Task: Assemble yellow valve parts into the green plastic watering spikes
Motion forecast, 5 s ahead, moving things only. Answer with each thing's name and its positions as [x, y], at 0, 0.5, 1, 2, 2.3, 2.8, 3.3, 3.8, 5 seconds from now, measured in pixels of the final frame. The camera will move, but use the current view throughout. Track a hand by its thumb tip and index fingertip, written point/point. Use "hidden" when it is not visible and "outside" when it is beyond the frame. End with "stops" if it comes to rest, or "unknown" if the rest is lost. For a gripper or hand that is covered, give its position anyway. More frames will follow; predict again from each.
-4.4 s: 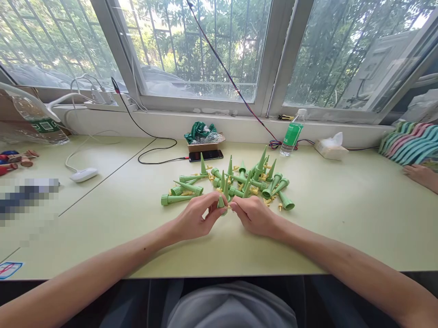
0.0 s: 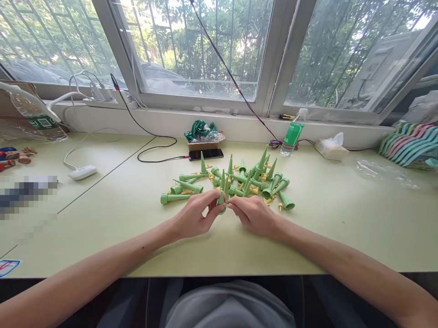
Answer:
left hand: [223, 207]/[224, 206] [223, 194]/[221, 195] [226, 201]/[222, 202] [222, 191]/[221, 193] [221, 190]/[220, 192] [225, 201]/[222, 200] [225, 210]/[224, 210] [225, 211]/[225, 212] [225, 205]/[222, 205]
right hand: [231, 206]/[234, 214] [232, 203]/[225, 199] [232, 205]/[226, 204] [228, 207]/[225, 201] [230, 205]/[226, 201] [231, 207]/[230, 209] [231, 206]/[239, 216] [232, 205]/[238, 216] [230, 207]/[227, 206]

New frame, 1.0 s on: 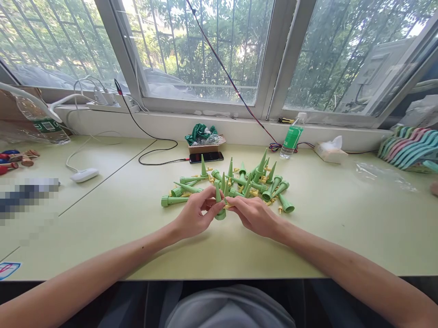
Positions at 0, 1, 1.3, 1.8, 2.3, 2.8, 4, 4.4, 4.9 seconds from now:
left hand: [226, 204]/[222, 204] [223, 194]/[221, 196] [222, 193]/[221, 195] [225, 204]/[223, 202] [226, 213]/[225, 213] [226, 214]/[226, 215] [226, 207]/[223, 208] [225, 211]/[225, 212] [225, 208]/[223, 208]
right hand: [233, 208]/[226, 206] [229, 210]/[226, 203] [230, 208]/[226, 203] [232, 209]/[231, 212] [232, 208]/[239, 219] [232, 208]/[238, 218] [231, 210]/[228, 209] [232, 211]/[239, 220] [231, 208]/[234, 216]

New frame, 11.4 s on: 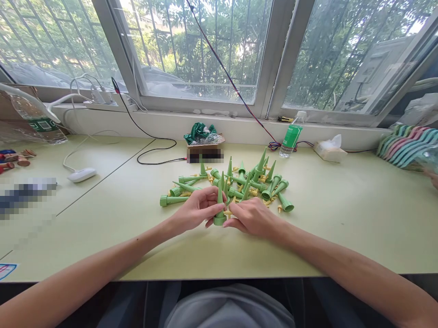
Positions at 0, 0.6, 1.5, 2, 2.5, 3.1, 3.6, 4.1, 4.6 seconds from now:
left hand: [228, 204]/[227, 203] [227, 205]/[228, 204] [227, 208]/[227, 208] [229, 209]/[227, 209] [230, 212]/[226, 213] [230, 212]/[227, 212] [230, 213]/[228, 214] [230, 214]/[226, 215] [229, 208]/[227, 206]
right hand: [222, 225]/[235, 218] [221, 230]/[237, 218] [223, 234]/[235, 223] [221, 228]/[234, 222] [223, 221]/[229, 219] [224, 221]/[231, 224] [224, 220]/[232, 225] [223, 221]/[233, 226] [225, 213]/[235, 220]

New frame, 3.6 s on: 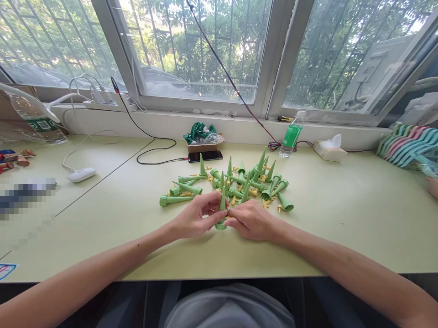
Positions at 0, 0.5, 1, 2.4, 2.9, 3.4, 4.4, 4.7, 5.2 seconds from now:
green plastic watering spike: [222, 210] [222, 209] [221, 206] [223, 207] [216, 198] [219, 203] [220, 205] stops
small yellow valve: [229, 215] [228, 215] [228, 206] [230, 209] [227, 201] [228, 209] stops
left hand: [230, 212]/[227, 214] [230, 214]/[226, 215] [228, 208]/[227, 206] [224, 214]/[229, 213] [222, 198]/[219, 197] [224, 207]/[223, 205] [228, 207]/[226, 207] [227, 210]/[226, 213] [226, 211]/[226, 213]
right hand: [224, 220]/[232, 225] [223, 220]/[233, 226] [225, 213]/[235, 220] [231, 204]/[240, 215] [229, 206]/[224, 199] [228, 210]/[237, 219] [226, 216]/[235, 221] [227, 215]/[235, 224] [227, 212]/[238, 223]

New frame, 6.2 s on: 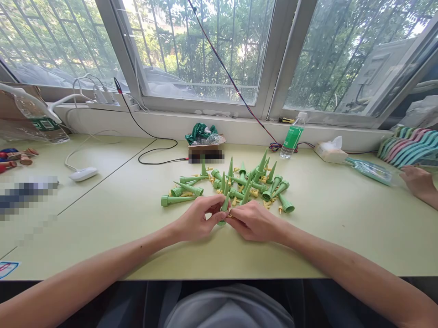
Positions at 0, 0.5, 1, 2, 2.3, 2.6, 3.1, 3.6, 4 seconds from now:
green plastic watering spike: [224, 209] [223, 207] [223, 207] [213, 191] [209, 189] [210, 190] [211, 190] [212, 195] [212, 196]
small yellow valve: [229, 214] [229, 213] [229, 212] [236, 202] hidden hidden hidden hidden hidden
small yellow valve: hidden hidden hidden [216, 208] [216, 208] [216, 208] [222, 212] [229, 204] [232, 202]
left hand: [230, 212]/[225, 217] [226, 212]/[228, 213] [224, 212]/[229, 213] [218, 193]/[215, 192] [215, 191]/[213, 191] [215, 192]/[213, 194] [216, 193]/[214, 195] [220, 194]/[217, 196] [219, 194]/[217, 196]
right hand: [227, 219]/[234, 226] [228, 216]/[237, 224] [228, 216]/[241, 225] [234, 204]/[235, 206] [227, 217]/[223, 209] [222, 218]/[218, 211] [228, 215]/[229, 218] [232, 206]/[233, 212] [233, 204]/[234, 209]

